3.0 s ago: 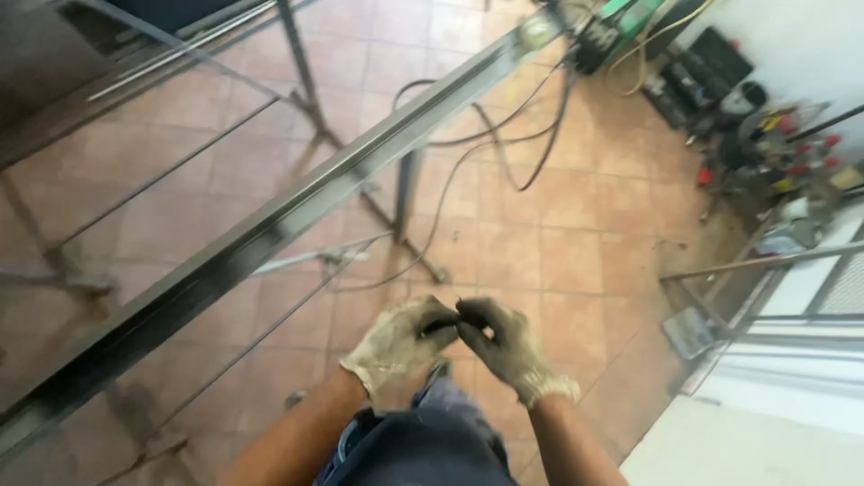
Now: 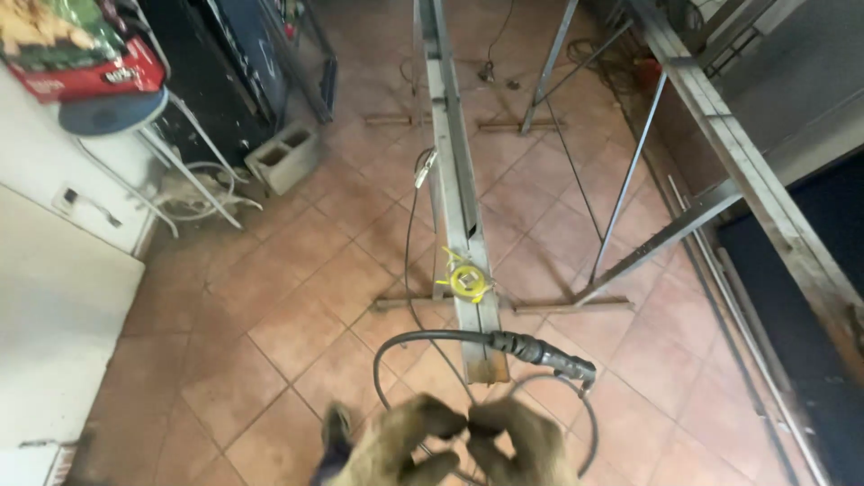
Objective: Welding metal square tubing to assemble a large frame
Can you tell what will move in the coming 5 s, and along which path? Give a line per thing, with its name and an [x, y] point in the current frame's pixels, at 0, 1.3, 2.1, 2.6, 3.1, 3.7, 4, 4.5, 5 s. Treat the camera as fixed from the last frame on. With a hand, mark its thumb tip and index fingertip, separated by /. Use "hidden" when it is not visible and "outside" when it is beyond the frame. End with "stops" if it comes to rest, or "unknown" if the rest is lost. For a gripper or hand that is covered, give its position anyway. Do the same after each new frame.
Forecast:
grey steel profile bar: [454, 162] [472, 163] [452, 184] [447, 174] [445, 182] [440, 204] [440, 209] [432, 211] [431, 208]
grey steel profile bar: [432, 27] [432, 27] [420, 3] [414, 9] [405, 10] [408, 15] [405, 18] [397, 21] [398, 25]
left hand: [434, 449]/[450, 420] [337, 5]/outside outside outside outside [413, 1]/outside [411, 7]/outside [414, 11]/[432, 4] [414, 15]/[436, 10]
right hand: [475, 435]/[469, 426] [423, 75]/[454, 67] [433, 64]/[455, 69] [432, 53]/[448, 51] [426, 64]/[448, 65] [423, 94]/[448, 91] [420, 102]/[445, 98] [418, 105]/[444, 106] [421, 98]/[447, 99]

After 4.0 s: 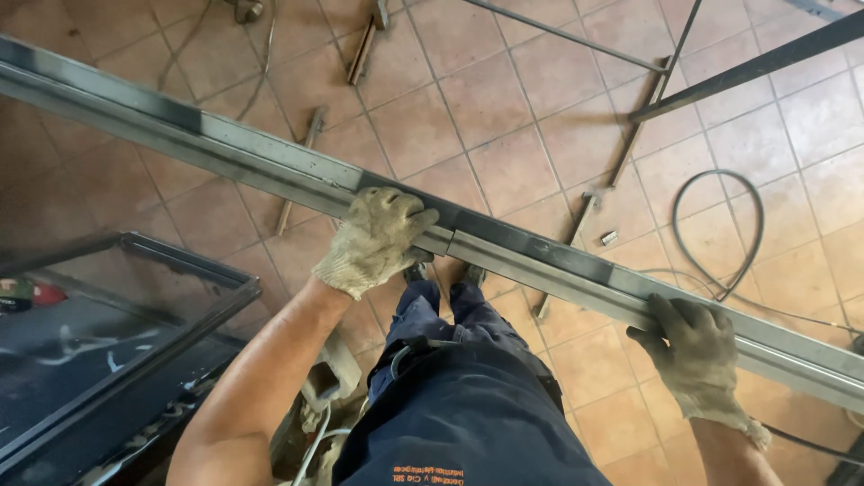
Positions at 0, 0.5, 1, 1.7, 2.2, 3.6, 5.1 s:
grey steel profile bar: [682, 321] [680, 325] [687, 325] [751, 344] [754, 348] outside [648, 311]
grey steel profile bar: [196, 151] [202, 169] [216, 172] [281, 195] [277, 183] [561, 142] [232, 111]
left hand: [427, 260]/[433, 215] [446, 263]/[447, 226] [465, 271]/[474, 231] [463, 257]/[457, 229] [449, 260]/[448, 224] [559, 306]/[592, 290] [337, 251]/[350, 231]
right hand: [631, 333]/[653, 301] [640, 340]/[661, 307] [640, 337]/[662, 302] [668, 335]/[693, 311] [672, 335]/[703, 310] [598, 462]/[651, 439] [502, 280]/[528, 233]

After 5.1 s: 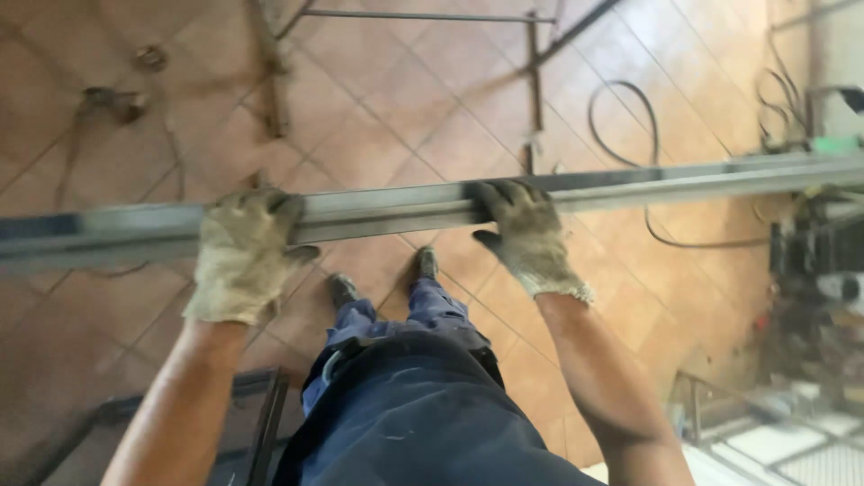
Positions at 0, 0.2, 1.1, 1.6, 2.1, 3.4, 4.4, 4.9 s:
grey steel profile bar: [607, 192] [603, 170] [609, 169] [605, 172] [610, 173] [611, 171] [603, 173] [601, 172]
grey steel profile bar: [135, 240] [110, 268] [171, 235] stops
left hand: [322, 301]/[324, 275] [357, 284]/[359, 258] [406, 247]/[404, 221] [407, 243]/[404, 218] [407, 237]/[404, 213] [403, 221]/[398, 200] [396, 217]/[388, 203] [400, 224]/[386, 207]
right hand: [479, 240]/[478, 188] [482, 230]/[490, 176] [487, 217]/[474, 178] stops

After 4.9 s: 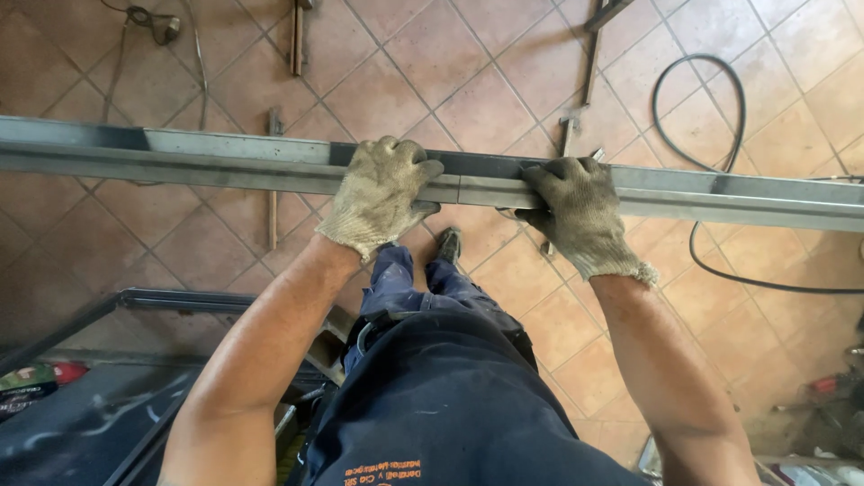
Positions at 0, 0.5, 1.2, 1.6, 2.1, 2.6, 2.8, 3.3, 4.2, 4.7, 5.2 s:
grey steel profile bar: [675, 203] [686, 201] [725, 218] stops
grey steel profile bar: [203, 167] [204, 166] [278, 166] stops
left hand: [433, 208]/[422, 185] [436, 208]/[427, 183] [476, 226]/[473, 173] [544, 260]/[553, 233] [614, 245]/[620, 228] [620, 309]/[585, 257] [575, 341]/[541, 312] [338, 417]/[332, 407] outside outside outside
right hand: [525, 218]/[521, 174] [523, 217]/[521, 173] [543, 250]/[563, 223] [571, 298]/[588, 276] [693, 337]/[777, 252] [737, 366]/[792, 237] [682, 372]/[710, 242] [413, 385]/[416, 386] outside outside outside

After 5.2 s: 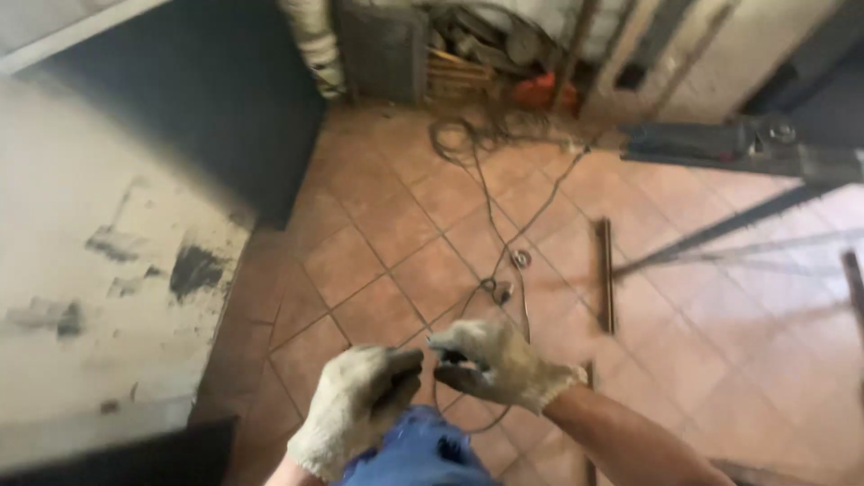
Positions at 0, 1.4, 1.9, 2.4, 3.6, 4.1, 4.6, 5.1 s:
rusty angle iron: [578, 47] [578, 47] outside outside outside outside outside outside
left hand: [419, 381]/[420, 359] outside outside outside outside outside outside outside
right hand: [439, 371]/[425, 345] outside outside outside [834, 17]/outside outside outside outside

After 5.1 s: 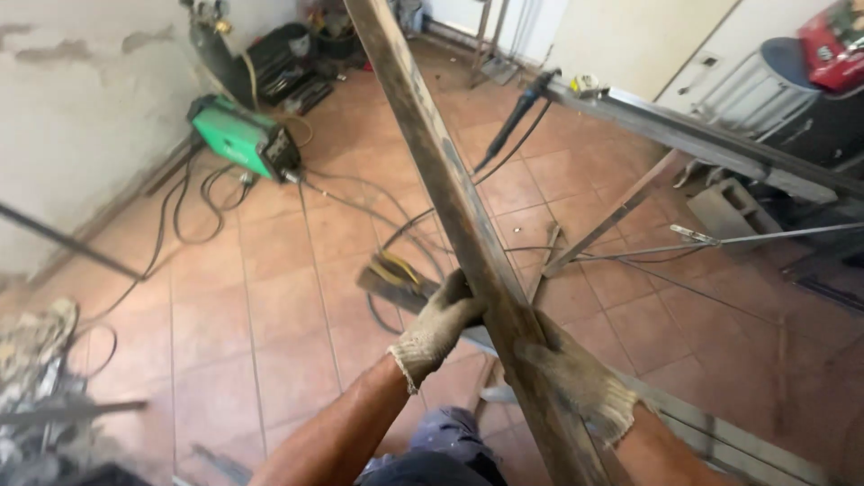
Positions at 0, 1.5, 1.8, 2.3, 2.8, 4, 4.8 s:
grey steel profile bar: [743, 146] [743, 146] [743, 146] [743, 146] [712, 182] [701, 201] [536, 172]
rusty angle iron: [475, 257] [526, 200] [517, 200] [515, 207] [491, 237] [503, 262] [503, 262]
black welding torch: [516, 119] [515, 50] [519, 69] [539, 29] stops
left hand: [490, 295]/[490, 263] [514, 83]/[536, 82] [530, 78]/[543, 78] [556, 51]/[564, 52] [618, 98]/[622, 87] [552, 79]/[578, 97] [575, 36]/[570, 68]
right hand: [514, 334]/[496, 302] [493, 165]/[512, 177] [515, 145]/[524, 159] [515, 164]/[530, 173] [509, 185]/[518, 197] [586, 64]/[587, 91] [451, 115]/[477, 125]

